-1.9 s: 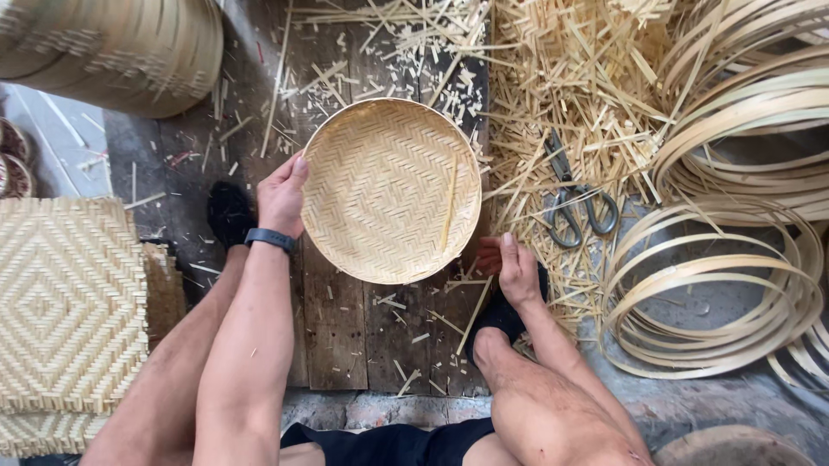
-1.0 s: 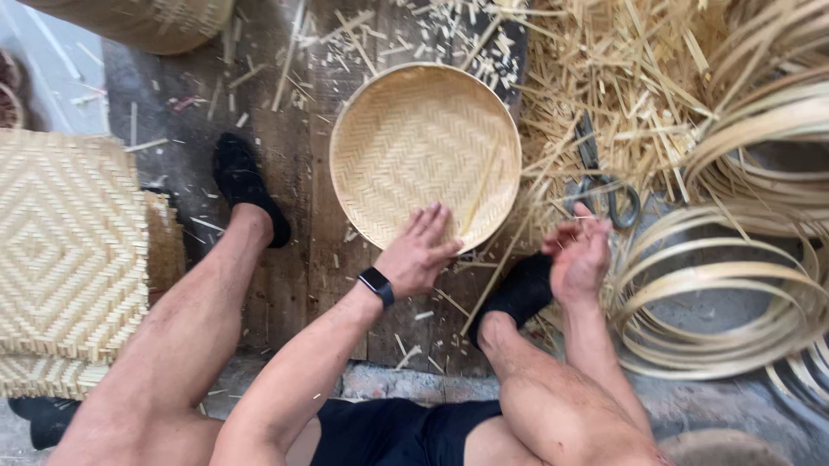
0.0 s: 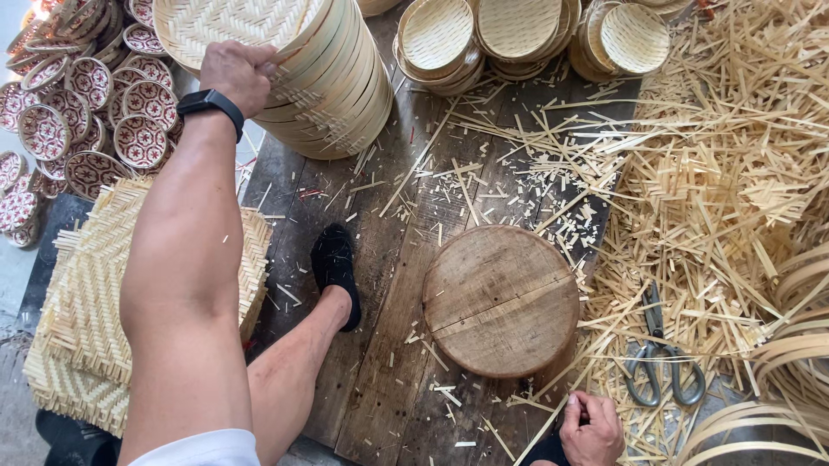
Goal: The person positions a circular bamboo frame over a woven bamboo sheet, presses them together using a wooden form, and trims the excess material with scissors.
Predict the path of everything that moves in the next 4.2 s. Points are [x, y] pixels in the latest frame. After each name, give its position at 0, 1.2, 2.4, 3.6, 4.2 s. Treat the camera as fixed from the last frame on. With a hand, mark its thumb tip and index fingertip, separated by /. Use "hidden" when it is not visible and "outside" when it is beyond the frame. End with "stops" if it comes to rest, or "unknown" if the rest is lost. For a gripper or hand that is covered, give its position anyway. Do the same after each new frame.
square woven bamboo sheet: [119, 278] [299, 219] [510, 302] [491, 285] [491, 286]
bunch of bamboo hoops: [751, 438] [751, 438] [751, 438] [751, 438] outside
left hand: [263, 65]/[275, 51] [260, 315]/[278, 293] [440, 310]/[433, 312] [500, 374]/[498, 307] [498, 370]/[496, 310]
right hand: [571, 398]/[575, 396] [571, 386]/[572, 385] [490, 356]/[505, 315] outside outside

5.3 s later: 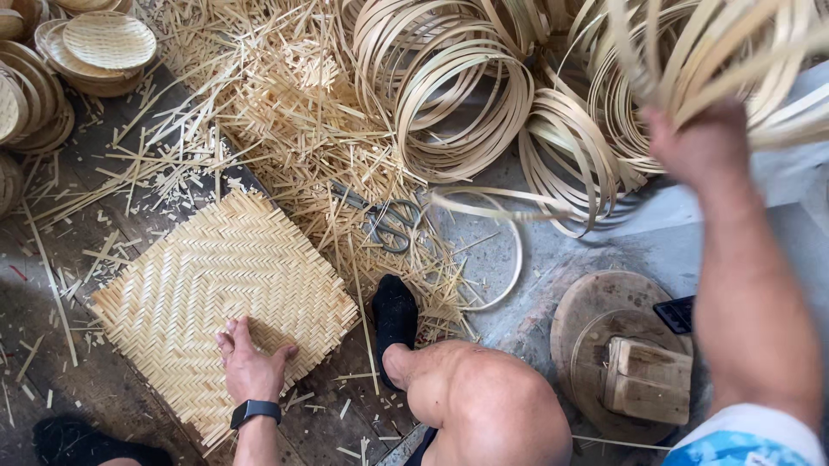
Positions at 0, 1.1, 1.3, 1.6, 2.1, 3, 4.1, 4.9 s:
square woven bamboo sheet: [225, 311] [227, 315] [227, 312] [242, 305] [272, 289] stops
circular bamboo frame: [477, 250] [477, 250] [484, 237] [408, 203] [342, 333] [221, 261] [264, 307] [249, 294]
bunch of bamboo hoops: [719, 71] [651, 111] [651, 111] [651, 111] hidden hidden hidden hidden
left hand: [294, 349]/[241, 319] [295, 352]/[245, 322] [297, 351]/[245, 322] [293, 333]/[235, 313] [171, 330]/[233, 306] [46, 369]/[107, 342] [106, 346]/[136, 368] [181, 354]/[161, 341]
right hand: [649, 112]/[652, 101] [460, 310]/[459, 302] [473, 275]/[467, 271] [432, 276]/[428, 264] [232, 317]/[224, 291] [300, 174]/[278, 182] [309, 197]/[323, 232] [312, 251]/[300, 231]

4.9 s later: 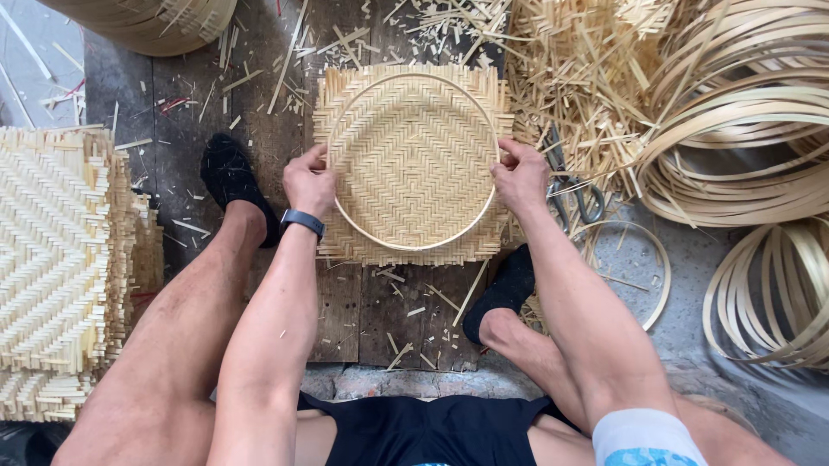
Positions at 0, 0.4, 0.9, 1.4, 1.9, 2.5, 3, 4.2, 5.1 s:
square woven bamboo sheet: [412, 166] [412, 166] [412, 166] [412, 166] [412, 166] [420, 170] [418, 192] [413, 154] [400, 146]
circular bamboo frame: [413, 160] [417, 159] [417, 163] [420, 166] [415, 173] [422, 174] [421, 185] [413, 157] [402, 149]
left hand: [335, 167]/[328, 144] [339, 173]/[329, 161] [340, 178]/[333, 167] [346, 182]/[339, 174] [349, 155]/[339, 139] [416, 87]/[417, 89] [417, 87]/[409, 105] [301, 152]/[310, 167] [275, 116]/[309, 110]
right hand: [495, 165]/[499, 139] [495, 162]/[502, 151] [494, 163]/[501, 154] [498, 170]/[503, 162] [430, 201]/[448, 167] [392, 193]/[398, 168] [443, 86]/[444, 98] [565, 131]/[586, 142] [540, 149]/[499, 149]

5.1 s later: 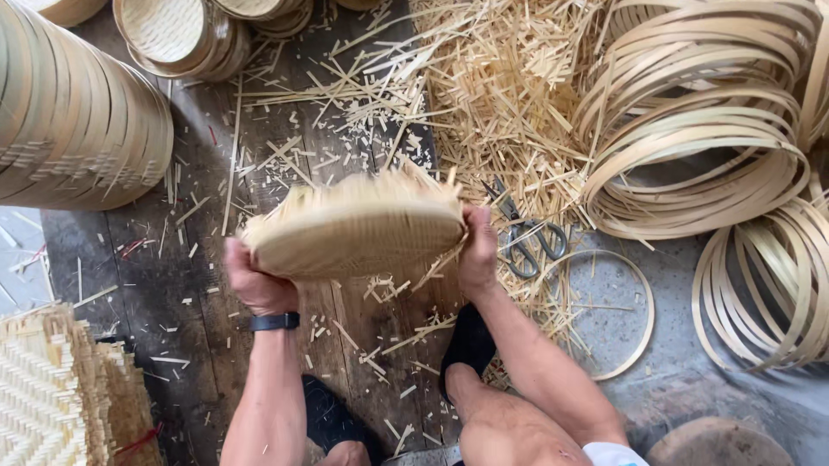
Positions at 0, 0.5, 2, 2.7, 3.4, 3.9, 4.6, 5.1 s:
square woven bamboo sheet: [352, 233] [375, 262] [371, 250] [370, 254] [373, 257] stops
circular bamboo frame: [355, 236] [379, 265] [367, 256] [366, 260] [373, 254] [376, 252] [374, 254] [379, 258]
round wooden form: hidden [379, 265] [365, 255] [366, 260] [373, 254] [376, 251] [374, 253] [379, 257]
metal scissors: [521, 229] [521, 229] [554, 278] [451, 241] [470, 247] [462, 238] [465, 229] [473, 228]
left hand: [226, 245]/[258, 225] [321, 254]/[299, 249] [411, 256]/[371, 227] [397, 225]/[343, 240] [425, 249]/[373, 228] [426, 259]/[378, 228] [424, 273]/[384, 231] [415, 297]/[395, 239]
right hand: [482, 209]/[446, 213] [480, 245]/[483, 237] [534, 318]/[553, 298] [455, 253]/[478, 246] [484, 255]/[497, 250] [473, 256]/[488, 244] [475, 237]/[495, 239] [486, 231]/[503, 238]

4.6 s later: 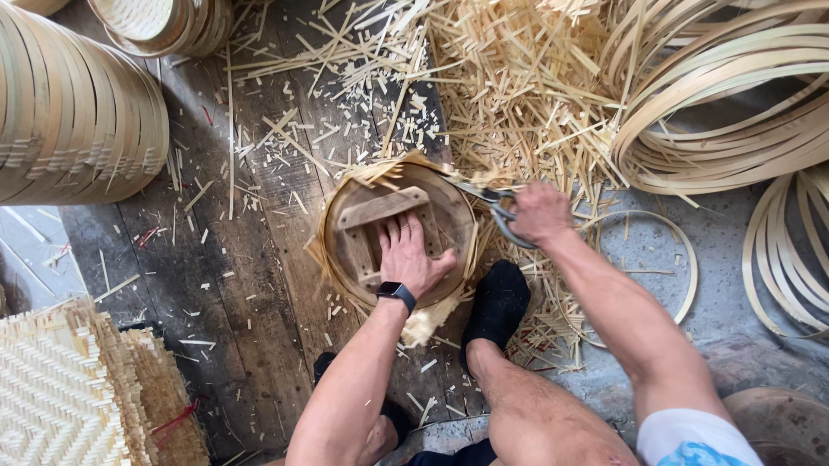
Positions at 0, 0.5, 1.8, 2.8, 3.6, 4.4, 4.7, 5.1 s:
square woven bamboo sheet: [398, 237] [401, 240] [387, 240] [378, 241] [377, 237] [387, 240] stops
metal scissors: [494, 201] [503, 199] [470, 193] [470, 197] [451, 184] [473, 197] [485, 204] [475, 200]
left hand: [452, 252]/[406, 211] [444, 278]/[418, 218] [445, 249]/[390, 199] [424, 289]/[414, 223] [446, 253]/[394, 215] [427, 298]/[410, 234] [411, 311]/[414, 244] [405, 312]/[410, 250]
right hand: [505, 208]/[528, 209] [518, 201]/[538, 208] [492, 207]/[502, 191] [493, 200]/[505, 201] [483, 196]/[487, 176] [494, 205]/[504, 193] [501, 202]/[514, 199] [490, 200]/[505, 197]

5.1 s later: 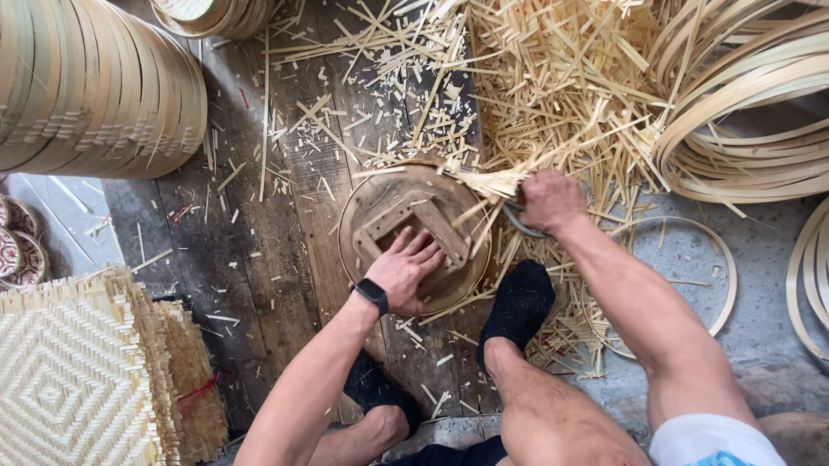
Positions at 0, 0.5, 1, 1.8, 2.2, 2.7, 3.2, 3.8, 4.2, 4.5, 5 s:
square woven bamboo sheet: [417, 238] hidden hidden hidden hidden hidden hidden hidden hidden hidden [392, 188]
circular bamboo frame: [417, 239] [416, 243] [420, 243] [422, 238] [420, 241] [422, 242] [417, 238] [419, 237] [419, 217] [420, 219] [401, 195]
round wooden form: [417, 239] [416, 243] [420, 243] [422, 238] [420, 241] [422, 242] [417, 238] [419, 237] [419, 218] [420, 220] [414, 207]
metal scissors: [508, 199] [503, 196] [498, 191] [544, 164] [563, 170] stops
left hand: [429, 307]/[437, 245] [464, 259]/[418, 205] [462, 274]/[431, 210] [465, 263]/[436, 208] [464, 172]/[455, 169] [471, 179]/[454, 175] [363, 193]/[359, 194] [348, 254]/[349, 259] [408, 293]/[401, 292] [398, 285]/[386, 282] [368, 275]/[344, 246]
right hand: [523, 200]/[539, 198] [521, 204]/[532, 202] [524, 201]/[534, 199] [558, 182]/[581, 180] [505, 233]/[510, 230] [493, 242]/[498, 246] [486, 255]/[496, 251] [489, 245]/[495, 237] [490, 247]/[495, 241] [492, 244]/[497, 239] [420, 205]/[407, 191]

